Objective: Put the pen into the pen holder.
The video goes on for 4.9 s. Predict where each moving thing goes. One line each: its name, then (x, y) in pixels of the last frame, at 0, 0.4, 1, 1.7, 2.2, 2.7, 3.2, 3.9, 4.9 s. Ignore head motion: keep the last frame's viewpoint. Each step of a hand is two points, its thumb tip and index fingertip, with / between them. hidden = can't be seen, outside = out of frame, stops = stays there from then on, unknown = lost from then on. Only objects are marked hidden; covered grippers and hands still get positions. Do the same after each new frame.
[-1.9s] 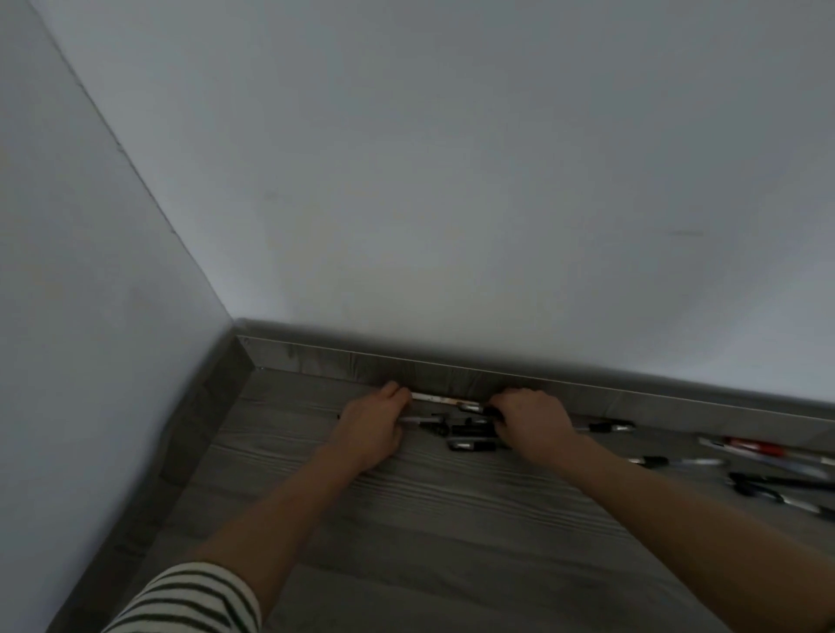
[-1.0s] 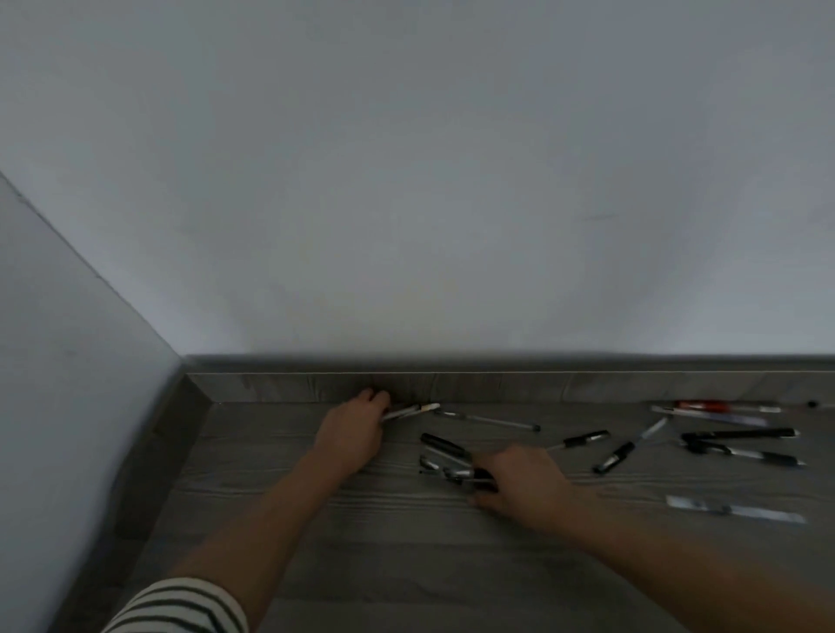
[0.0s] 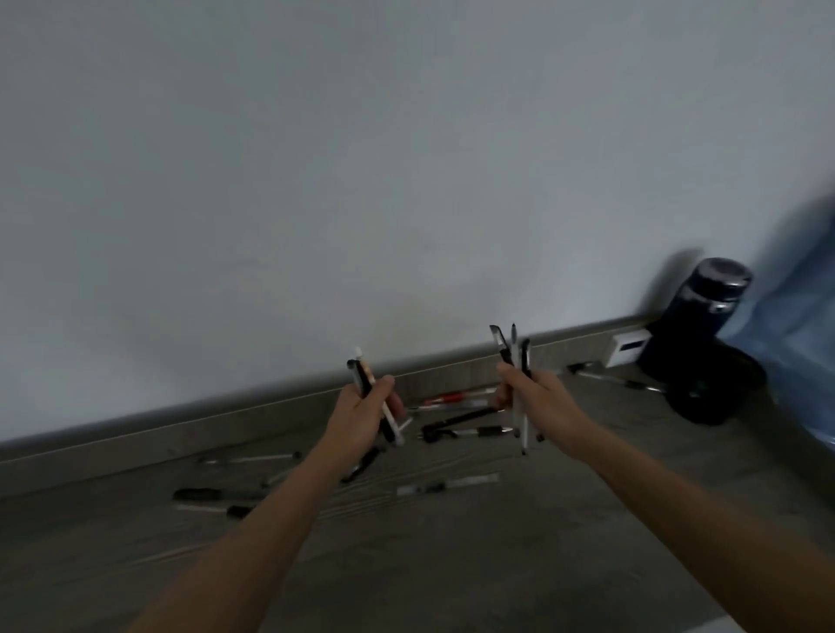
bunch of white and black pens: (377, 398) (549, 353) (643, 332) (722, 345) (725, 364) stops
bunch of black gel pens: (518, 385) (762, 314) (751, 358) (742, 391) (742, 391) (742, 391) hidden hidden hidden
pair of black-capped pens: (219, 501) (219, 501) (219, 501) (219, 501) (219, 501) (219, 501) (229, 493) (237, 516) (182, 514)
bunch of clear pens with black grips: (352, 467) (352, 467) (352, 467) (352, 467) (352, 467) (352, 467) (352, 467) (335, 449) (276, 448)
left hand: (387, 377)/(397, 414) (562, 337)/(565, 363) (657, 322)/(659, 334) (732, 332)/(726, 337) (639, 312)/(634, 320) (429, 385)/(429, 388) (282, 466)/(267, 450) (244, 503)/(226, 486) (198, 507)/(200, 505)
right hand: (498, 363)/(498, 401) (755, 283)/(753, 322) (744, 352)/(746, 364) (784, 352)/(782, 349) (739, 337)/(740, 329) (517, 397)/(516, 388) (426, 435)/(411, 428) (345, 445)/(333, 435) (286, 449)/(288, 440)

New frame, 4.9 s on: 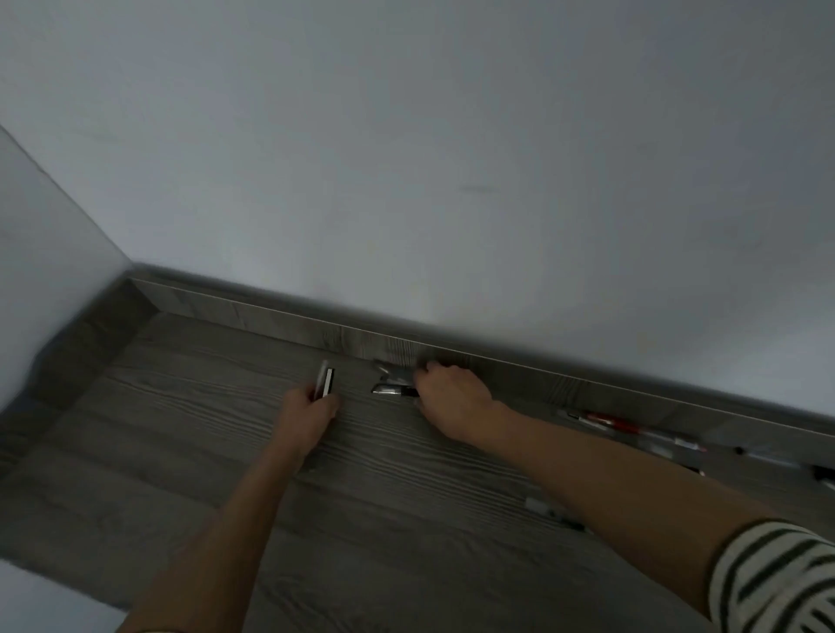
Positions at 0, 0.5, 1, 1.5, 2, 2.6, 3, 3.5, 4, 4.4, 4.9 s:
pair of black-capped pens: (317, 405) (404, 405) (795, 427) outside outside outside outside hidden hidden hidden hidden
bunch of clear pens with black grips: (411, 385) (554, 399) outside outside outside outside stops
translucent white pens: (561, 517) (561, 517) (561, 517) (561, 517) (561, 517) (561, 517) (561, 517) (561, 517) (547, 487) (572, 428) (616, 442)
bunch of black and red pens: (635, 437) (635, 437) (635, 437) (635, 437) (635, 437) (635, 437) (635, 437) (635, 437) (649, 453) (661, 482) (768, 493)
left hand: (332, 407)/(335, 408) (420, 375)/(413, 389) (814, 394)/(771, 422) outside outside outside outside (579, 516)/(567, 503) (531, 509)/(527, 498) (575, 444)/(567, 438) (612, 453)/(618, 429)
right hand: (421, 392)/(423, 382) (528, 403)/(548, 413) outside outside outside outside outside (686, 497)/(677, 478) (665, 471)/(660, 453) (672, 493)/(661, 465) (756, 505)/(752, 492)

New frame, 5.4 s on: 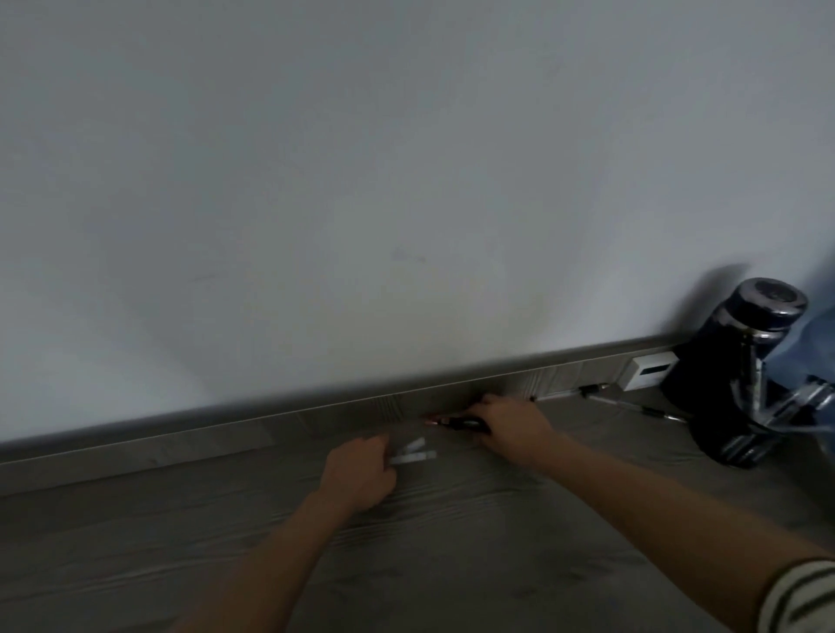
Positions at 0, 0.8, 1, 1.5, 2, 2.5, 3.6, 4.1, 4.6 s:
translucent white pens: (402, 456) (557, 421) (615, 391) (720, 374) (766, 394) (744, 393) (744, 393) hidden hidden
bunch of black and red pens: (472, 424) (782, 403) outside (809, 386) (769, 403) stops
clear pen with black grip: (571, 393) (571, 393) (571, 393) (571, 393) hidden hidden (567, 397) (743, 379) (760, 379)
clear pen with black grip: (639, 409) (639, 409) (639, 409) (639, 409) (639, 409) (639, 409) (688, 423) outside (824, 404)
left hand: (388, 464)/(383, 454) (587, 406)/(553, 441) (644, 386)/(623, 407) (747, 370)/(750, 375) (770, 364)/(757, 366) (644, 359)/(647, 362) (565, 423)/(568, 423) (749, 373)/(756, 366) (760, 371)/(762, 363)
right hand: (471, 430)/(462, 409) (771, 381)/(749, 418) outside (785, 393)/(811, 398) (828, 378)/(825, 365) (792, 354)/(789, 340) (696, 431)/(689, 423) outside outside

